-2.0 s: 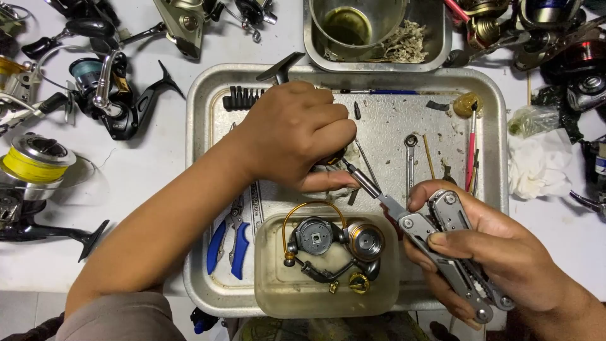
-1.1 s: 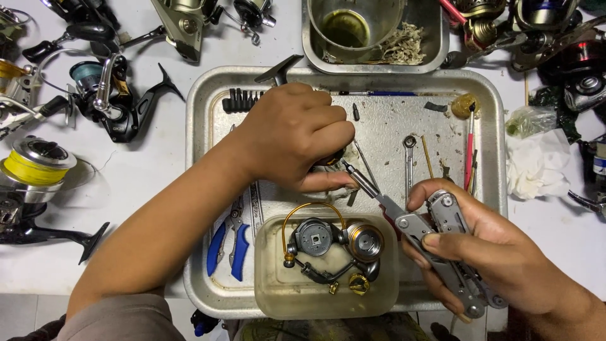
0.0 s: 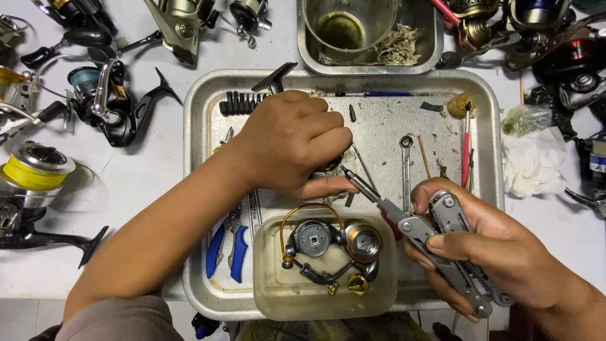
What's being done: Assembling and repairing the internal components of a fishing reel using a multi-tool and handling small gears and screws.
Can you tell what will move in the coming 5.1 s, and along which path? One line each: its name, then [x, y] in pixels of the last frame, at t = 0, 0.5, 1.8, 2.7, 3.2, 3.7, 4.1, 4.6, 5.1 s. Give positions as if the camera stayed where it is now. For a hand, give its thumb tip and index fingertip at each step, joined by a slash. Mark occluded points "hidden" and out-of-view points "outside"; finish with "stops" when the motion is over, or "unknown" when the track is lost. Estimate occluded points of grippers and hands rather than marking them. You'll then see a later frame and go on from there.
black and gold fishing reel body: [317, 155] [321, 147] [307, 128] [314, 129] [319, 128] [316, 126] [312, 119] [315, 127] [322, 136]
silver folding multi-tool: [452, 251] [459, 249] [423, 227] [422, 241] stops
metal screwdriver bit holder with bit: [361, 185] [369, 170] [413, 172] [407, 164] [407, 155] [410, 133] [391, 101] [367, 136] [373, 139]
left hand: [362, 188]/[327, 148] [362, 174]/[335, 133] [334, 134]/[320, 124] [342, 135]/[329, 114] [347, 138]/[335, 119] [345, 136]/[334, 119] [343, 134]/[341, 113] [344, 135]/[338, 120] [345, 144]/[344, 130]
right hand: [428, 241]/[414, 219] [437, 235]/[425, 207] [397, 235]/[430, 191] [408, 175]/[419, 180] [403, 166]/[415, 160] [402, 143]/[409, 129] [381, 119]/[382, 90] [351, 139]/[357, 122] [362, 143]/[365, 125]

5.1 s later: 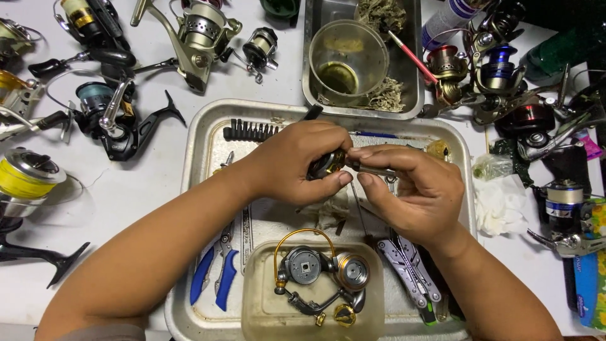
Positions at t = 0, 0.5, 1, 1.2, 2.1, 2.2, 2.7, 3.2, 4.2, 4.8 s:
black and gold fishing reel body: [326, 165] [325, 172] [322, 173] stops
metal screwdriver bit holder with bit: [373, 170] [371, 174] [368, 179] [367, 179] [369, 181] [368, 181] [368, 182] [366, 184] [361, 184] [369, 185]
left hand: [347, 174]/[345, 161] [343, 182]/[341, 174] [341, 182]/[340, 177] [340, 182]/[339, 175] [343, 185]/[338, 178] stops
right hand: [362, 174]/[366, 158] [362, 176]/[359, 165] [352, 178]/[352, 170] [352, 177]/[350, 170] [350, 180]/[354, 173] [349, 181]/[351, 174] [351, 182]/[354, 175] [348, 183]/[351, 173] [344, 185]/[346, 177] [354, 185]/[356, 176]

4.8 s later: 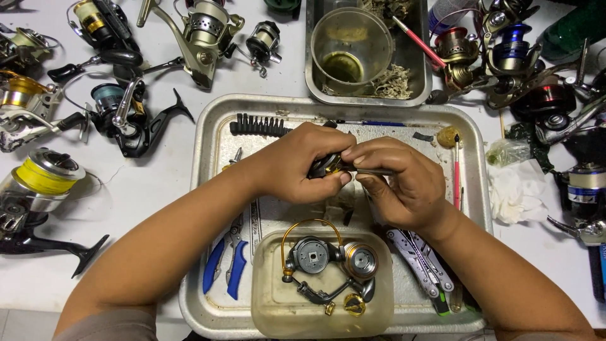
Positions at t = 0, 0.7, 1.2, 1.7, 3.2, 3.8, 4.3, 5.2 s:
left hand: [344, 176]/[341, 170] [339, 173]/[342, 169] [348, 173]/[345, 164] [351, 167]/[343, 153] [358, 169]/[356, 152] [366, 191]/[354, 154] [367, 194]/[352, 155] [366, 197]/[346, 161]
right hand: [356, 172]/[358, 162] [341, 168]/[342, 164] [352, 169]/[351, 167] [357, 162]/[353, 162] [362, 158]/[359, 154] [354, 155]/[356, 157] [356, 154]/[358, 159] [358, 158]/[357, 163]

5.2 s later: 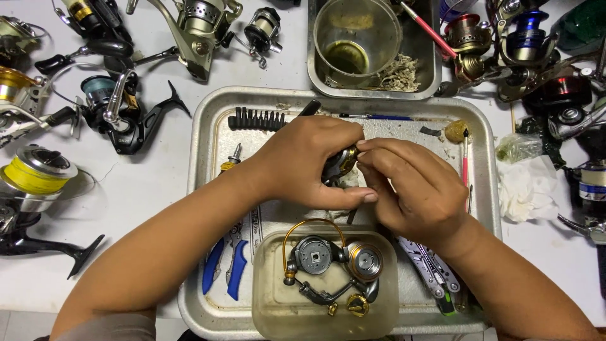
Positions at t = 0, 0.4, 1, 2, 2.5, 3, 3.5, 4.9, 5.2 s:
right hand: [365, 157]/[363, 162] [364, 156]/[364, 167] [351, 188]/[362, 168] [359, 171]/[365, 169] [353, 186]/[359, 168] [366, 163]/[367, 169] [361, 165]/[361, 170] [354, 200]/[361, 173] [356, 186]/[363, 166]

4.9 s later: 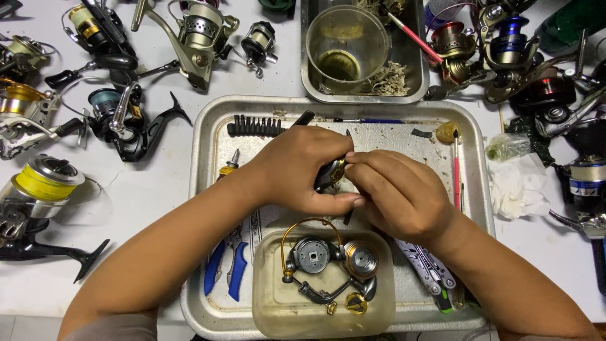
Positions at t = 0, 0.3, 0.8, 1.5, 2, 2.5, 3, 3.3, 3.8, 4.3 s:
black and gold fishing reel body: [329, 173] [330, 170] [329, 164] [329, 166] [330, 166] [328, 159] [319, 148] [319, 151] [324, 154] [324, 154]
left hand: [360, 203]/[339, 169] [360, 198]/[339, 166] [358, 190]/[343, 158] [358, 189]/[343, 160] [356, 190]/[337, 162] [355, 168]/[345, 157] [340, 151]/[330, 146] [341, 152]/[332, 147] [346, 161]/[335, 146] [348, 163]/[333, 145]
right hand: [344, 197]/[350, 171] [345, 183]/[352, 166] [353, 161]/[354, 160] [348, 161]/[347, 163] [347, 174]/[347, 162] [395, 137]/[387, 135] [429, 142]/[426, 161] [416, 158]/[402, 155] [396, 167]/[393, 158] [394, 169]/[392, 155]

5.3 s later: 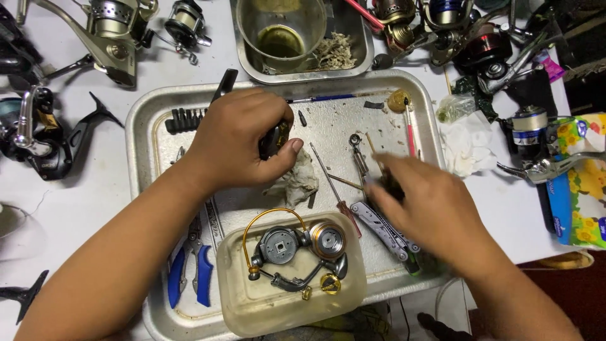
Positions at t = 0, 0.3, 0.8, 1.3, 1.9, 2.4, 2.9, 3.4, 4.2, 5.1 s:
black and gold fishing reel body: [274, 139] [274, 136] [270, 135] [291, 137] [241, 172] [249, 177] [250, 174] [252, 177] [252, 179] [222, 181]
silver folding multi-tool: [384, 227] [378, 214] [417, 222] [445, 203] [372, 216] [346, 217] [357, 211] [356, 215] [354, 210] [352, 220]
metal screwdriver bit holder with bit: [361, 163] [360, 162] [373, 151] [382, 130] [298, 185] [289, 187] [289, 195] [287, 194] [288, 195] [280, 198]
left hand: [297, 144]/[283, 129] [297, 140]/[288, 126] [292, 143]/[290, 122] [318, 158]/[299, 124] [273, 182]/[258, 151] [275, 182]/[253, 161] [269, 179]/[257, 156] [272, 182]/[258, 158] [278, 190]/[253, 164] [293, 216]/[236, 184]
right hand: [369, 187]/[371, 157] [372, 239]/[386, 186] [425, 237]/[423, 181] [436, 214]/[415, 164] [358, 244]/[339, 194] [355, 245]/[335, 188] [358, 232]/[329, 204] [353, 229]/[327, 207] [349, 221]/[325, 204] [350, 209]/[318, 203]

